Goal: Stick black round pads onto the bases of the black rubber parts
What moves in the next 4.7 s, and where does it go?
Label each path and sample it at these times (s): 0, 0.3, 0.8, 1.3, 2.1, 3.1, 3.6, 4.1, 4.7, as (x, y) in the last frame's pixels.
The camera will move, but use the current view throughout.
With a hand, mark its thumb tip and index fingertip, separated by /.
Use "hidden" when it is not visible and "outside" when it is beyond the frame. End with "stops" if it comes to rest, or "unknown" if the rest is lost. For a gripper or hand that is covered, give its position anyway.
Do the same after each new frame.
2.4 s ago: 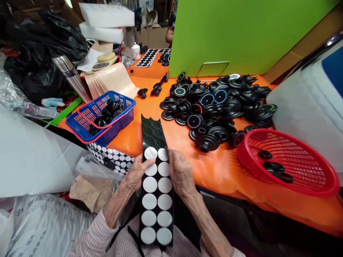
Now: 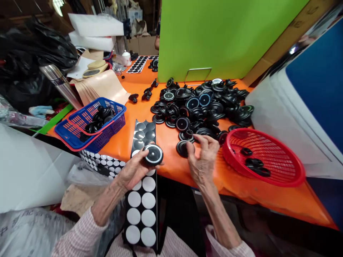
black strip of white-backed round pads: (143, 187) (143, 187) (143, 187) (143, 187) (143, 187) (141, 182) (153, 176) (151, 179) (147, 190)
black rubber part with round base: (153, 154) (155, 157) (163, 163) (162, 164) (160, 164) (86, 117) hidden hidden hidden
black round pad: hidden (192, 160) (169, 166) (164, 164) (161, 165) (86, 117) hidden hidden hidden
black round pad: hidden hidden hidden hidden hidden hidden hidden (149, 147) (156, 152)
left hand: (151, 149)/(156, 148) (157, 156)/(156, 153) (164, 168)/(167, 155) (163, 170)/(167, 156) (160, 165)/(160, 157) (132, 155)/(127, 150) (145, 151)/(144, 148) (146, 150)/(145, 148) (159, 150)/(155, 151)
right hand: (189, 142)/(192, 136) (198, 161)/(201, 147) (178, 165)/(176, 171) (172, 164)/(170, 169) (169, 166)/(168, 169) (156, 157)/(159, 153) (147, 151)/(145, 143) (147, 149)/(146, 144) (158, 164)/(157, 152)

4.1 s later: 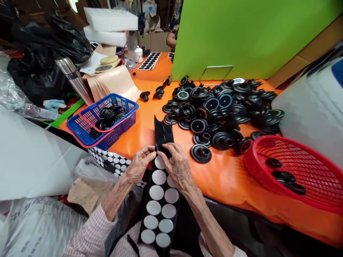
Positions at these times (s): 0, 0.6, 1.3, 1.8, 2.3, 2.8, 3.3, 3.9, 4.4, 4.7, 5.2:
black strip of white-backed round pads: (162, 184) (158, 195) (158, 195) (158, 195) (158, 195) (158, 195) (158, 195) (158, 195) (164, 187) (167, 189) (161, 180)
black rubber part with round base: (201, 153) (201, 153) (193, 151) (182, 164) (183, 167) (182, 168) (178, 166) (92, 109) hidden hidden hidden
black round pad: (162, 150) (171, 156) (220, 182) (195, 172) (185, 169) (183, 169) (178, 167) (92, 108) hidden hidden hidden
left hand: (160, 153)/(158, 150) (175, 155)/(169, 155) (194, 141)/(192, 144) (187, 170)/(187, 157) (186, 175)/(187, 160) (183, 172)/(186, 161) (180, 166)/(180, 159) (111, 122)/(113, 120) (166, 154)/(159, 153) (166, 148)/(161, 150) (161, 142)/(149, 142)
right hand: (160, 151)/(158, 146) (173, 169)/(173, 156) (231, 184)/(231, 175) (206, 169)/(201, 173) (196, 167)/(192, 171) (194, 168)/(190, 172) (188, 168)/(188, 170) (148, 117)/(148, 117) (169, 160)/(169, 152) (168, 158)/(170, 152) (201, 151)/(192, 157)

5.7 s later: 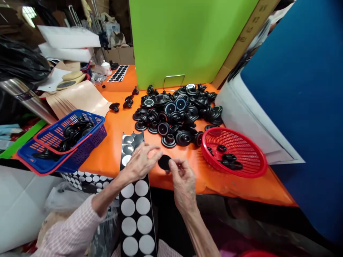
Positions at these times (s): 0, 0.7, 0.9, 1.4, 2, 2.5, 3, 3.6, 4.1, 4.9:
black rubber part with round base: (169, 140) (159, 152) (155, 157) (155, 163) (156, 165) (152, 165) hidden hidden hidden hidden
black round pad: (165, 162) (176, 166) (164, 163) (155, 165) (154, 166) (150, 166) hidden hidden hidden hidden
left hand: (161, 150)/(159, 151) (154, 142)/(153, 145) (148, 149)/(154, 151) (148, 155)/(155, 155) (153, 162)/(154, 157) (149, 163)/(150, 157) unknown
right hand: (171, 159)/(171, 163) (182, 163)/(180, 163) (171, 160)/(169, 162) (162, 161)/(161, 164) (161, 162)/(161, 166) (156, 164)/(161, 161) (93, 121)/(97, 122) (137, 158)/(135, 149) (139, 150)/(136, 150) (170, 154)/(171, 157)

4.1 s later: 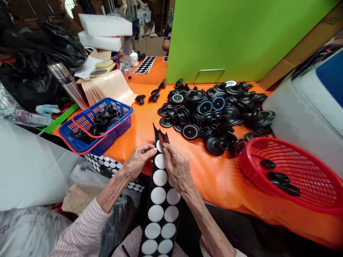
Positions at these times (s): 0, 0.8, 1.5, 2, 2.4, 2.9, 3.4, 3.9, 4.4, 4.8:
black strip of white-backed round pads: (163, 191) (160, 198) (160, 198) (160, 198) (160, 198) (160, 198) (160, 198) (160, 198) (163, 189) (168, 190)
black rubber part with round base: (190, 131) (190, 131) (182, 157) (181, 166) (181, 167) (180, 166) (169, 163) (90, 109) hidden hidden
black round pad: hidden (201, 157) (204, 172) (184, 167) (183, 168) (180, 167) (169, 163) (90, 107) hidden hidden
left hand: (160, 149)/(159, 153) (186, 130)/(188, 124) (186, 157)/(181, 147) (184, 174)/(185, 156) (185, 176)/(185, 158) (182, 168)/(182, 159) (172, 165)/(172, 156) (119, 123)/(119, 121) (167, 148)/(164, 147) (167, 150)/(166, 148)
right hand: (168, 147)/(163, 146) (209, 158)/(206, 161) (214, 172)/(212, 176) (195, 168)/(190, 172) (194, 167)/(189, 171) (192, 168)/(188, 172) (178, 164)/(180, 165) (146, 119)/(145, 121) (169, 157)/(170, 149) (179, 153)/(172, 153)

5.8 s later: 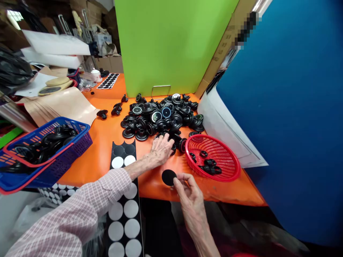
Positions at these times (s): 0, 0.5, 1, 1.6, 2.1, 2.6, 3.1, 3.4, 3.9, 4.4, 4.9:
black strip of white-backed round pads: (124, 200) (124, 200) (124, 200) (124, 200) (124, 200) (124, 200) (115, 204) (122, 202) (122, 201) (119, 197) (117, 207)
black rubber part with round base: (171, 147) (146, 161) (145, 169) (144, 169) (142, 169) (121, 160) (28, 151) stops
black round pad: (169, 177) (161, 170) (148, 169) (146, 170) (143, 171) (122, 161) (27, 151) stops
black round pad: hidden hidden hidden hidden hidden hidden hidden hidden (122, 154) (133, 150) (138, 153)
left hand: (173, 150)/(175, 146) (141, 154)/(141, 162) (137, 167)/(144, 163) (136, 168)/(144, 165) (137, 171)/(140, 165) (106, 156)/(114, 152) (111, 161)/(107, 155) (118, 157)/(117, 157) (116, 158)/(118, 157) (117, 154)/(114, 153) (133, 145)/(133, 146)
right hand: (175, 178)/(176, 178) (165, 168)/(164, 169) (149, 168)/(149, 171) (148, 168)/(147, 172) (145, 169)/(145, 172) (109, 158)/(118, 162) (125, 159)/(124, 155) (121, 159)/(121, 153) (118, 155)/(119, 150) (136, 148)/(132, 149) (142, 151)/(144, 158)

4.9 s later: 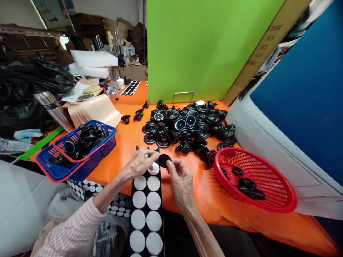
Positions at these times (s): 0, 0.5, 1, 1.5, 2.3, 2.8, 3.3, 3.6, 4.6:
black rubber part with round base: (147, 128) (140, 128) (152, 166) (156, 176) (155, 175) (146, 175) hidden hidden hidden
black round pad: (165, 161) (172, 177) (166, 179) (158, 176) (155, 176) (146, 176) hidden hidden hidden
black round pad: hidden hidden hidden hidden hidden hidden (151, 170) (152, 169) (156, 161)
left hand: (158, 151)/(157, 152) (143, 128)/(140, 127) (151, 167)/(153, 157) (154, 182)/(157, 165) (156, 176)/(155, 167) (144, 171)/(147, 164) (129, 162)/(126, 157) (149, 159)/(149, 160) (158, 162)/(156, 164)
right hand: (169, 159)/(170, 166) (178, 178)/(175, 178) (174, 175)/(174, 180) (165, 175)/(163, 179) (163, 176)/(163, 180) (148, 170)/(152, 176) (151, 155)/(154, 150) (151, 165)/(152, 157) (159, 169)/(160, 164)

